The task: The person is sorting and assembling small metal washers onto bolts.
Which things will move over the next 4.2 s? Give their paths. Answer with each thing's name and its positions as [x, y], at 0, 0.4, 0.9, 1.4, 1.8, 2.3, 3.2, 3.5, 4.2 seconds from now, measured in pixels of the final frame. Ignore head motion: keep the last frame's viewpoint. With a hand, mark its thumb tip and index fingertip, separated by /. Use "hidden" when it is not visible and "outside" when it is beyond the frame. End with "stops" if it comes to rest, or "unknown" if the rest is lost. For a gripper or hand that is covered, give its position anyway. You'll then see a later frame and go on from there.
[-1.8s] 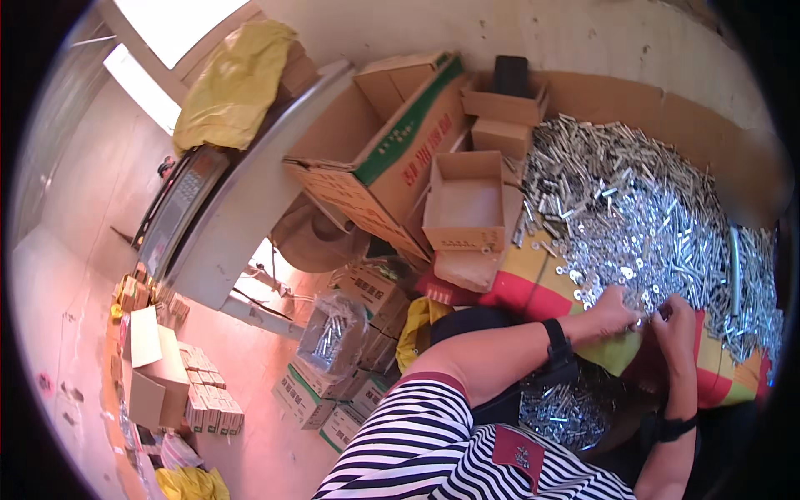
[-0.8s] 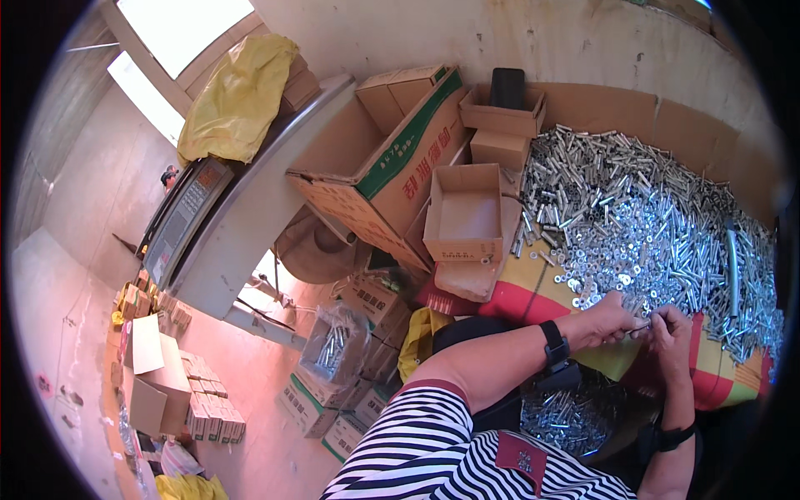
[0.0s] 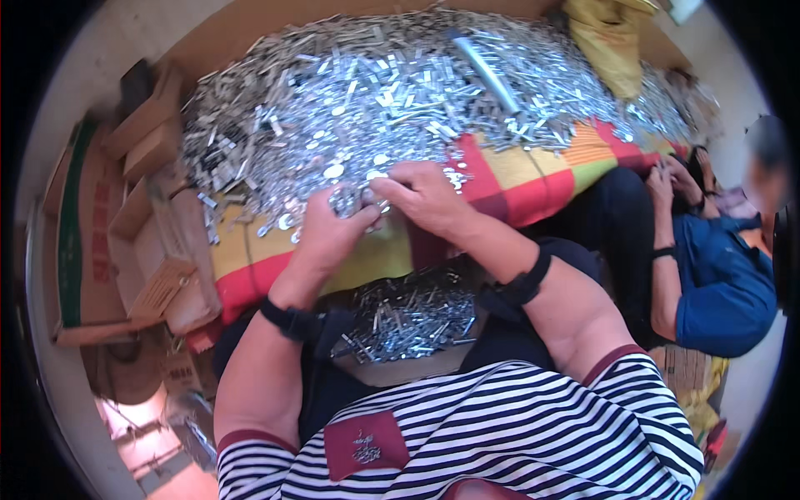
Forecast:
bunch of silver bolts: [346, 201] [326, 198] [361, 221] [348, 220] [334, 213] [356, 212] [351, 202] [347, 201] [332, 195]
left hand: [382, 212]/[381, 202] [363, 201]/[360, 202] [389, 226]/[389, 222] [366, 212]/[371, 219] [361, 213]/[360, 217] [379, 221]/[373, 216] [380, 209]/[373, 205] [377, 205]/[367, 197] [363, 202]/[361, 200]
right hand: [376, 181]/[391, 193] [429, 168]/[381, 178] [385, 198]/[372, 200] [408, 190]/[409, 185] [397, 202]/[397, 197] [394, 198]/[395, 196] [396, 166]/[402, 161] [397, 189]/[398, 186] [381, 192]/[377, 187]

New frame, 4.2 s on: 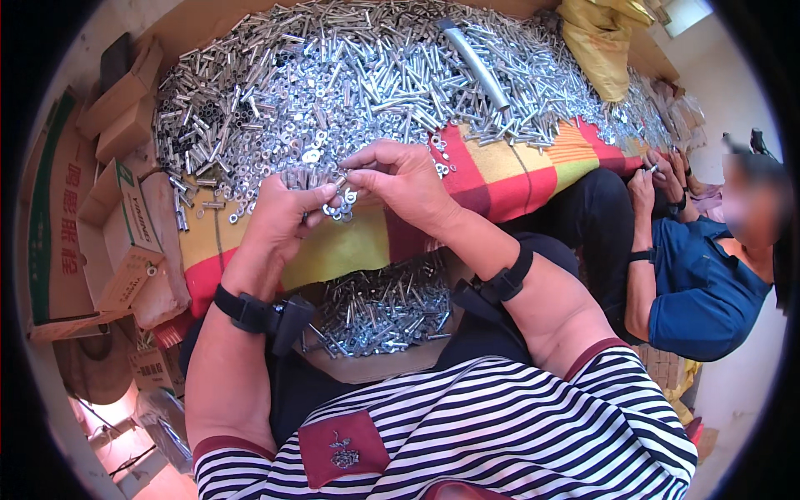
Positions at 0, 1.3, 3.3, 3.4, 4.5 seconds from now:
bunch of silver bolts: [301, 180] [335, 219] [308, 181] [309, 181] [348, 200]
silver sleeved bolt: hidden hidden [345, 173] [348, 175] [387, 206]
left hand: [334, 188]/[332, 186] [356, 233]/[357, 230] [337, 184]/[332, 176] [338, 186]/[333, 178] [365, 209]/[361, 206]
right hand: [353, 178]/[349, 172] [378, 169]/[378, 164] [364, 168]/[360, 161] [362, 169]/[359, 164] [394, 112]/[348, 135]

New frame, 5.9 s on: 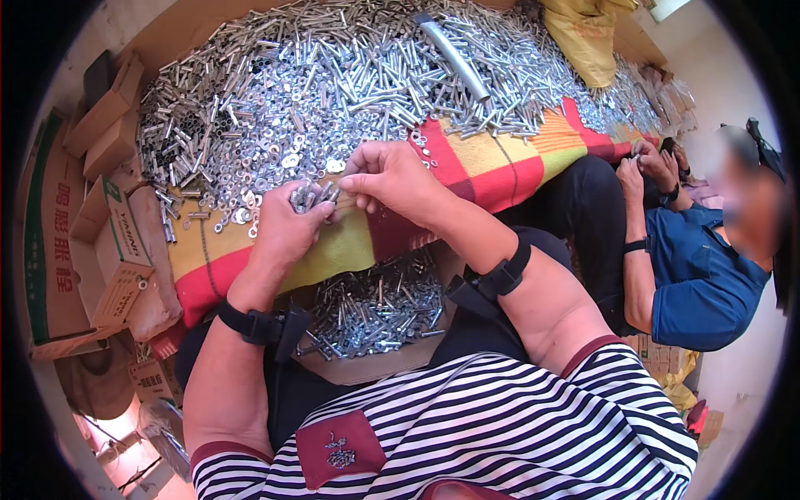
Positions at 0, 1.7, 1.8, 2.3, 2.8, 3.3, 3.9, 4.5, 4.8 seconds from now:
bunch of silver bolts: [306, 196] [300, 192] [299, 193] [285, 185] [283, 183] [282, 183] [274, 184] [301, 194] [304, 194]
left hand: [327, 205]/[323, 198] [325, 197]/[323, 195] [324, 197]/[323, 195] [314, 188]/[312, 186] [311, 189]/[307, 185] [309, 191]/[308, 192] [304, 190]/[300, 190] [321, 200]/[321, 200] [329, 198]/[326, 198]
right hand: [345, 182]/[349, 181] [345, 181]/[346, 175] [344, 180]/[345, 175] [319, 169]/[338, 175] [332, 177]/[326, 169] [329, 178]/[327, 175] [335, 173]/[319, 165] [355, 163]/[361, 162] [344, 173]/[350, 171]

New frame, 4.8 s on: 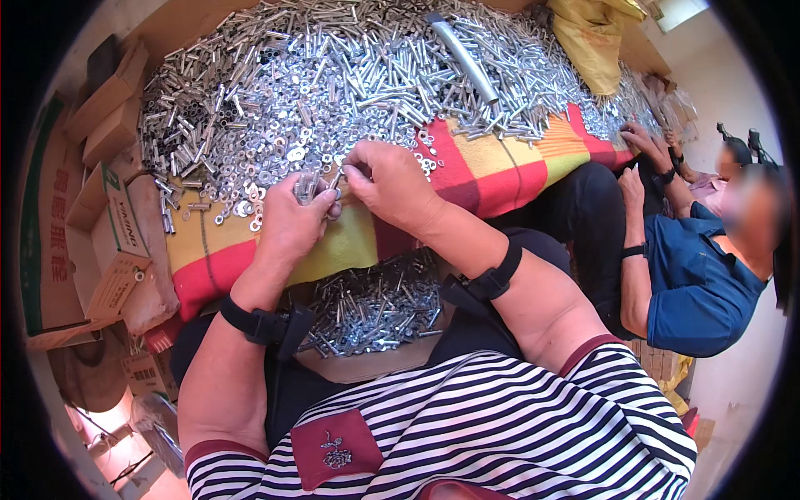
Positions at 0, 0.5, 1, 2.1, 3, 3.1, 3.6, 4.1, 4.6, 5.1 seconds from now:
bunch of silver bolts: [309, 189] [285, 187] [296, 192] [301, 179] [304, 199] [304, 197] [303, 189] [279, 186] [284, 185] [300, 186]
silver sleeved bolt: [336, 180] [314, 184] [332, 183] [336, 178] hidden hidden hidden hidden hidden hidden
silver sleeved bolt: hidden hidden hidden hidden hidden hidden [332, 188] [312, 177] [322, 176] [336, 179]
left hand: [334, 194]/[330, 194] [314, 184]/[312, 179] [324, 191]/[321, 187] [331, 182]/[332, 184] [319, 198]/[330, 204] [319, 198]/[326, 202] [328, 194]/[330, 189] [308, 182]/[302, 178] [316, 182]/[313, 179] [330, 184]/[328, 185]
right hand: [350, 169]/[356, 167] [326, 180]/[325, 169] [337, 157]/[349, 149] [332, 158]/[347, 173] [351, 160]/[349, 156] [356, 160]/[354, 156] [342, 175]/[342, 174] [321, 162]/[322, 161] [336, 160]/[342, 160] [352, 169]/[349, 167]

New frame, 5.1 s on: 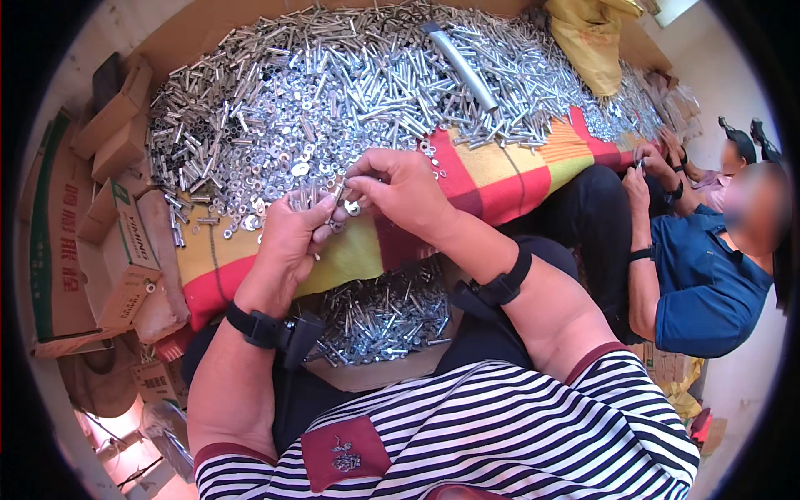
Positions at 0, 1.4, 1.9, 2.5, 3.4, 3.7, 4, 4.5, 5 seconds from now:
bunch of silver bolts: [304, 200] [298, 195] [291, 188] [298, 195] [304, 200] [324, 226] [297, 206] [312, 207] [306, 204]
silver sleeved bolt: [339, 192] [330, 198] [328, 185] [332, 192] [341, 192] [361, 266] hidden hidden hidden
left hand: [333, 197]/[331, 198] [325, 201]/[330, 202] [320, 191]/[319, 192] [325, 197]/[325, 198] [336, 197]/[337, 201] [342, 242]/[339, 241] [314, 204]/[326, 207] [333, 212]/[333, 211] [335, 208]/[335, 202]
right hand: [353, 182]/[351, 180] [351, 187]/[338, 181] [343, 174]/[348, 174] [351, 185]/[347, 180] [376, 139]/[332, 154] [350, 170]/[351, 170] [356, 185]/[361, 177] [362, 198]/[363, 191] [350, 185]/[349, 195]

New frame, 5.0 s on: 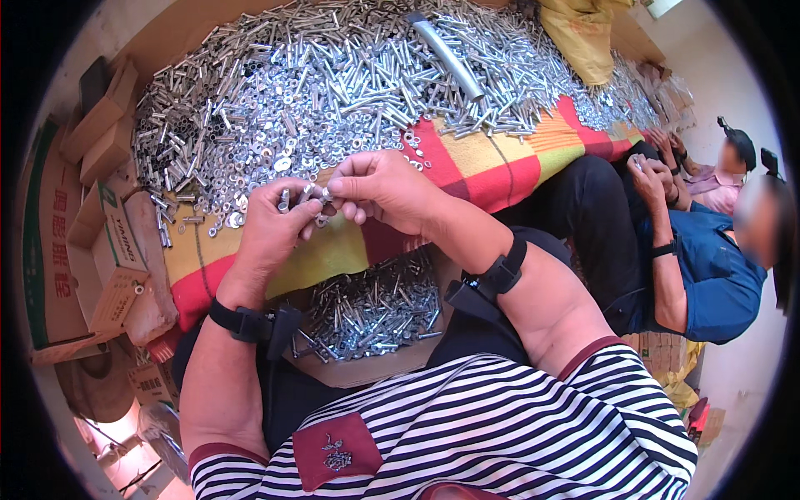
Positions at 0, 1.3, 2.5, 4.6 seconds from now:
bunch of silver bolts: [290, 200] [287, 189] [303, 219] [289, 204]
left hand: [318, 203]/[319, 197] [313, 190]/[312, 193] [317, 204]/[327, 211] [317, 202]/[317, 203]
right hand: [333, 179]/[332, 190] [333, 177]/[333, 169] [363, 182]/[369, 175] [335, 185]/[326, 183]

